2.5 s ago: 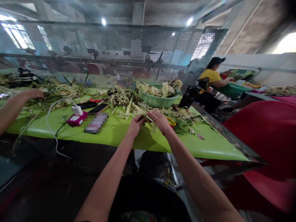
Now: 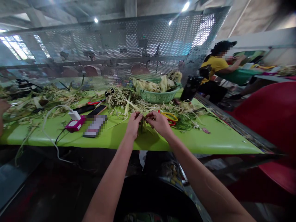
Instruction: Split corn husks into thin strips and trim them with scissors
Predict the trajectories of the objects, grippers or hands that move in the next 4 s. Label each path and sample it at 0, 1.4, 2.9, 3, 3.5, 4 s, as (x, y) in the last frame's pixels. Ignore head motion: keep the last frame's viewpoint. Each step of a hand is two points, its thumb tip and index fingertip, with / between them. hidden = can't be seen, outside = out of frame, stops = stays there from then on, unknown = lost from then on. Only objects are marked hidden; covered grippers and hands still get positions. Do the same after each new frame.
left hand: (143, 114)/(142, 114) (149, 116)/(147, 119) (140, 112)/(140, 113) (140, 112)/(140, 113) (145, 114)/(144, 117) (146, 115)/(146, 117)
right hand: (146, 119)/(147, 118) (151, 113)/(152, 114) (141, 125)/(144, 128) (142, 123)/(143, 125) (151, 112)/(152, 115) (152, 111)/(150, 112)

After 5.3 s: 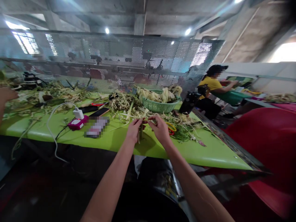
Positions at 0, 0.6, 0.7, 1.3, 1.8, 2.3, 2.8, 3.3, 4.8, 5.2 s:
pale green corn husk strips: (142, 123) (143, 125) (142, 125) (140, 127) (140, 125) (147, 124) (146, 126) (146, 127) (150, 125) (151, 125)
left hand: (143, 119)/(144, 119) (145, 121)/(145, 122) (145, 120)/(145, 121) (143, 120)/(143, 120) (145, 123)/(144, 121) (148, 124)/(147, 123) (149, 126)/(150, 125) (146, 122)/(146, 124) (153, 130)/(153, 131) (154, 128)/(151, 127)
right hand: (149, 121)/(149, 120) (148, 123)/(150, 122) (148, 123)/(150, 123) (146, 132)/(138, 129) (146, 128)/(143, 126) (150, 123)/(152, 124) (151, 124)/(150, 121) (149, 125)/(150, 125) (151, 126)/(152, 124) (153, 123)/(156, 125)

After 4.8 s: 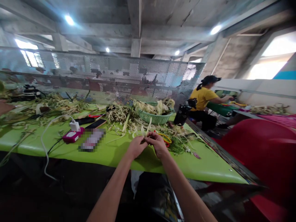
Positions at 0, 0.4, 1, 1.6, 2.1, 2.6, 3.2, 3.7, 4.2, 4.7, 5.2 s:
pale green corn husk strips: (145, 137) (145, 137) (146, 135) (143, 139) (143, 140) (143, 141) (140, 139) (134, 137) (135, 136) (135, 139) (141, 140)
left hand: (148, 142)/(148, 143) (148, 140)/(146, 139) (145, 139)/(145, 139) (145, 141)/(143, 142) (145, 143)/(144, 144) (146, 144)/(145, 145) (146, 141)/(144, 141) (137, 131)/(132, 131) (138, 131)/(135, 132) (138, 131)/(135, 132) (142, 134)/(142, 135)
right hand: (146, 138)/(147, 136) (147, 135)/(151, 137) (156, 130)/(156, 130) (148, 137)/(148, 139) (148, 140)/(146, 141) (146, 141)/(141, 141) (145, 138)/(140, 138) (136, 143)/(134, 142) (139, 142)/(138, 144) (141, 144)/(142, 145) (147, 133)/(150, 138)

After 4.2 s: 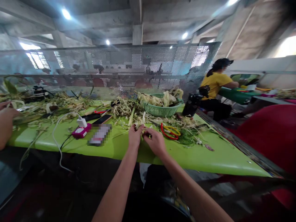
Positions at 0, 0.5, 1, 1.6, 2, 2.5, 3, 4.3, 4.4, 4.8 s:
pale green corn husk strips: (141, 129) (141, 133) (148, 133) (148, 132) (150, 132) (151, 135) (152, 132) (144, 129) stops
left hand: (144, 124)/(141, 125) (144, 125)/(141, 126) (149, 127)/(149, 129) (152, 129)/(152, 131) (156, 134)/(154, 134) (160, 140)/(159, 137) (159, 138)/(159, 138) (143, 124)/(145, 127) (142, 124)/(144, 127) (144, 124)/(148, 129)
right hand: (145, 136)/(145, 137) (148, 137)/(150, 138) (154, 127)/(157, 131) (154, 126)/(155, 127) (155, 124)/(156, 124) (150, 130)/(151, 131) (157, 122)/(155, 124) (152, 130)/(154, 132) (153, 129)/(155, 132) (152, 127)/(151, 126)

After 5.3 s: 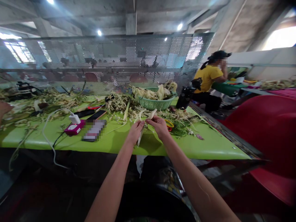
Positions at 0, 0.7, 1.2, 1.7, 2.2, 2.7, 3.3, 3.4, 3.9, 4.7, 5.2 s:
pale green corn husk strips: (144, 123) (139, 122) (138, 124) (139, 124) (141, 124) (140, 125) (146, 125) (145, 124) (143, 124) (141, 122) (141, 122)
left hand: (144, 121)/(147, 124) (139, 118)/(138, 119) (140, 120)/(140, 119) (138, 118)/(138, 119) (141, 120)/(142, 122) (142, 121)/(142, 123) (148, 125)/(149, 127) (146, 124)/(147, 125) (145, 124)/(146, 125) (141, 119)/(142, 120) (142, 120)/(141, 121)
right hand: (146, 120)/(147, 121) (142, 123)/(145, 126) (141, 125)/(145, 127) (144, 123)/(144, 122) (144, 122)/(146, 123) (145, 121)/(146, 122) (146, 119)/(147, 121) (145, 118)/(145, 119) (143, 121)/(142, 122) (146, 119)/(146, 121) (147, 119)/(147, 118)

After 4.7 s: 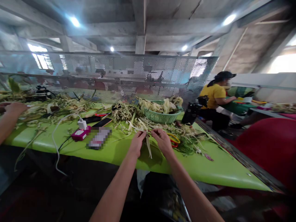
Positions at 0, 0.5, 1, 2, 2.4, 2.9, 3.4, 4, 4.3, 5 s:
left hand: (147, 132)/(147, 133) (148, 133)/(147, 134) (148, 134)/(147, 133) (149, 133)/(149, 134) (153, 135)/(153, 135) (152, 136)/(153, 137) (149, 134)/(147, 135) stops

